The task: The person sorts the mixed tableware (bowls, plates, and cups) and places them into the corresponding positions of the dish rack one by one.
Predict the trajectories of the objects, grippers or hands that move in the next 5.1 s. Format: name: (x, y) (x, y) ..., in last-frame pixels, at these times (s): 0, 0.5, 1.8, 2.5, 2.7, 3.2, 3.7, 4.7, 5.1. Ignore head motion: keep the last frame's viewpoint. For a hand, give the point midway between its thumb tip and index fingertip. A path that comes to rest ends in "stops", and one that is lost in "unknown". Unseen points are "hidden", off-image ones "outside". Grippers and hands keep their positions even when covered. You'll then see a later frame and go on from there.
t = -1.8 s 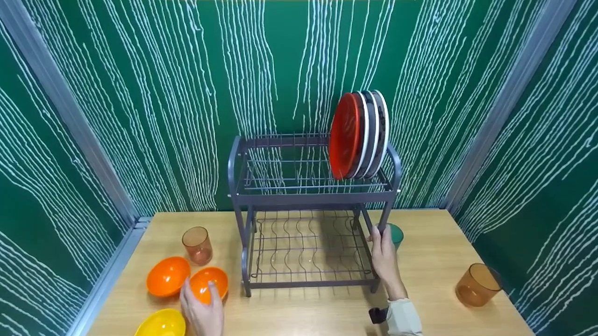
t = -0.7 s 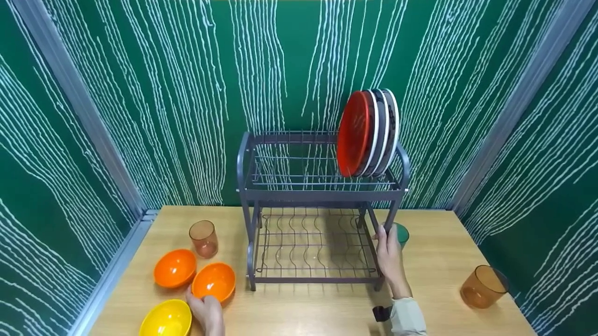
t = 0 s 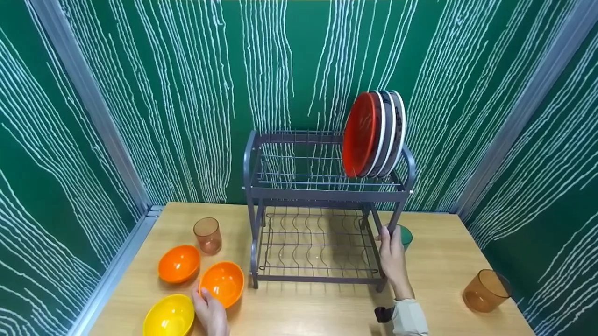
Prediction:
orange bowl: (221, 285) (234, 293) (298, 303) (311, 299) (313, 298) (310, 296) (304, 290) (300, 250) (299, 240)
left hand: (212, 283) (223, 282) (302, 283) (324, 288) (326, 292) (327, 293) (319, 297) (261, 299) (219, 307)
right hand: (395, 229) (395, 227) (351, 256) (330, 277) (327, 283) (322, 282) (318, 277) (314, 243) (312, 234)

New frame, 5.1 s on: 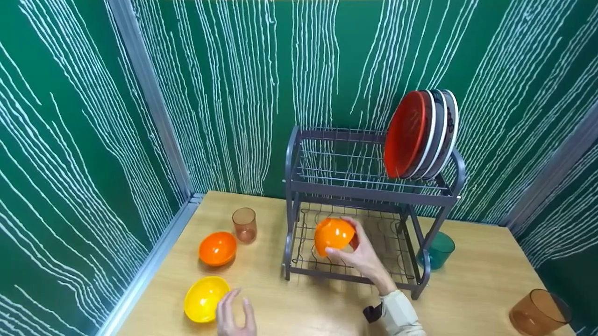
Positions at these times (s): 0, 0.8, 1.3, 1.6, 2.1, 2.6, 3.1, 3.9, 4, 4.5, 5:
orange bowl: (335, 237) (329, 221) (324, 215) (321, 212) (317, 209) (317, 207) (312, 206) stops
yellow bowl: (207, 299) (207, 298) (207, 298) (207, 299) (207, 300) (208, 302) (205, 301) (212, 301) (214, 301) (231, 297) (240, 298)
left hand: (254, 293) (204, 303) (199, 307) (201, 311) (197, 312) (198, 311) (191, 307) (202, 300) (202, 300) (219, 291) (232, 287)
right hand: (348, 232) (341, 217) (336, 212) (332, 209) (329, 204) (327, 200) (322, 200) (320, 201) (318, 201) (317, 201) (322, 198)

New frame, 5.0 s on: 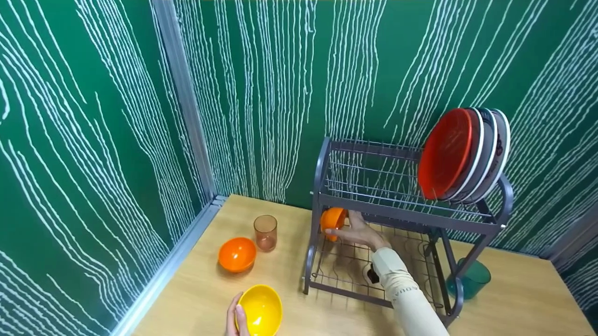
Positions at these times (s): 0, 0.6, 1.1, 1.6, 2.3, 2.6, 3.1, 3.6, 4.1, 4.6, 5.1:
yellow bowl: (259, 312) (273, 314) (283, 315) (300, 310) (321, 297) (328, 298) (342, 301) (355, 310) (360, 313) (364, 313) (371, 302)
left hand: (250, 297) (266, 297) (282, 298) (306, 297) (336, 291) (347, 294) (366, 306) (378, 317) (383, 322) (382, 324) (355, 298)
right hand: (348, 212) (357, 215) (356, 221) (359, 232) (357, 252) (358, 258) (364, 275) (375, 293) (379, 298) (380, 301) (387, 294)

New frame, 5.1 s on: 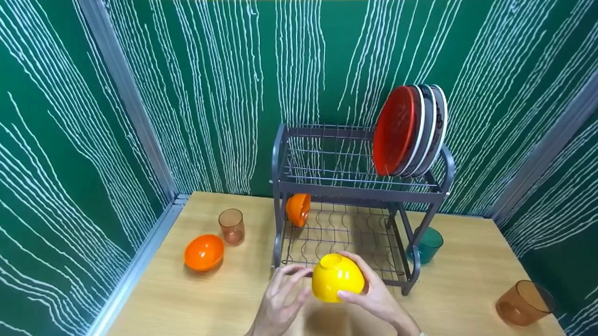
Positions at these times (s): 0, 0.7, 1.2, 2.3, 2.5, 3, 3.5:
yellow bowl: (337, 278) (343, 262) (345, 254) (339, 234) (337, 232) (333, 226) (327, 220)
left hand: (321, 277) (256, 259) (215, 262) (192, 270) (192, 270) (196, 265) (204, 257)
right hand: (352, 269) (355, 255) (357, 247) (350, 228) (348, 226) (343, 221) (337, 215)

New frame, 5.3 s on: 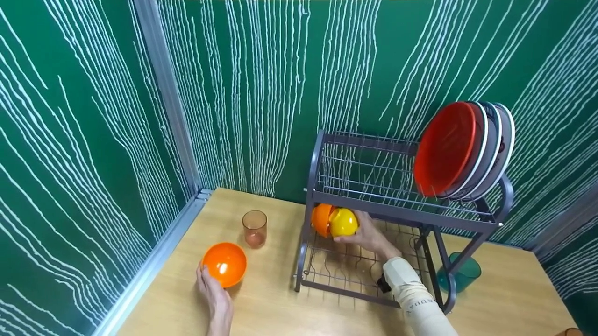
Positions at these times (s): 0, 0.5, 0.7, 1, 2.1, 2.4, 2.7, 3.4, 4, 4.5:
orange bowl: (224, 264) hidden hidden hidden (237, 266) (242, 271) (253, 275) (283, 280) (310, 283) (336, 285)
right hand: (350, 217) (348, 217) (346, 218) (344, 214) (350, 215) (357, 217) (362, 223) (372, 233) (379, 252) (378, 272)

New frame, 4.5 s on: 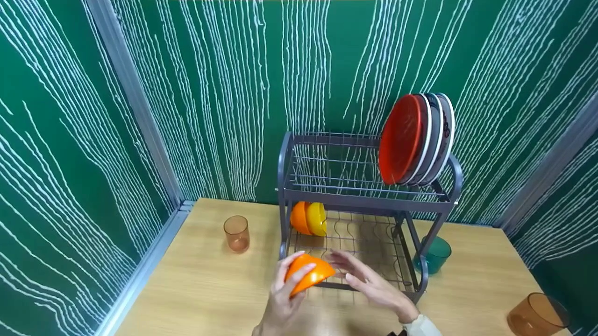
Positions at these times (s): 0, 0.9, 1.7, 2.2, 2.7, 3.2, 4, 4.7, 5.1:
orange bowl: (308, 273) (336, 284) (340, 282) (347, 271) (354, 258) (357, 244) (353, 226) (341, 221) (339, 219)
left hand: (322, 274) (355, 286) (345, 263) (310, 235) (304, 229) (300, 222) stops
right hand: (351, 259) (356, 272) (357, 269) (364, 261) (370, 249) (373, 237) (366, 219) (353, 211) (348, 210)

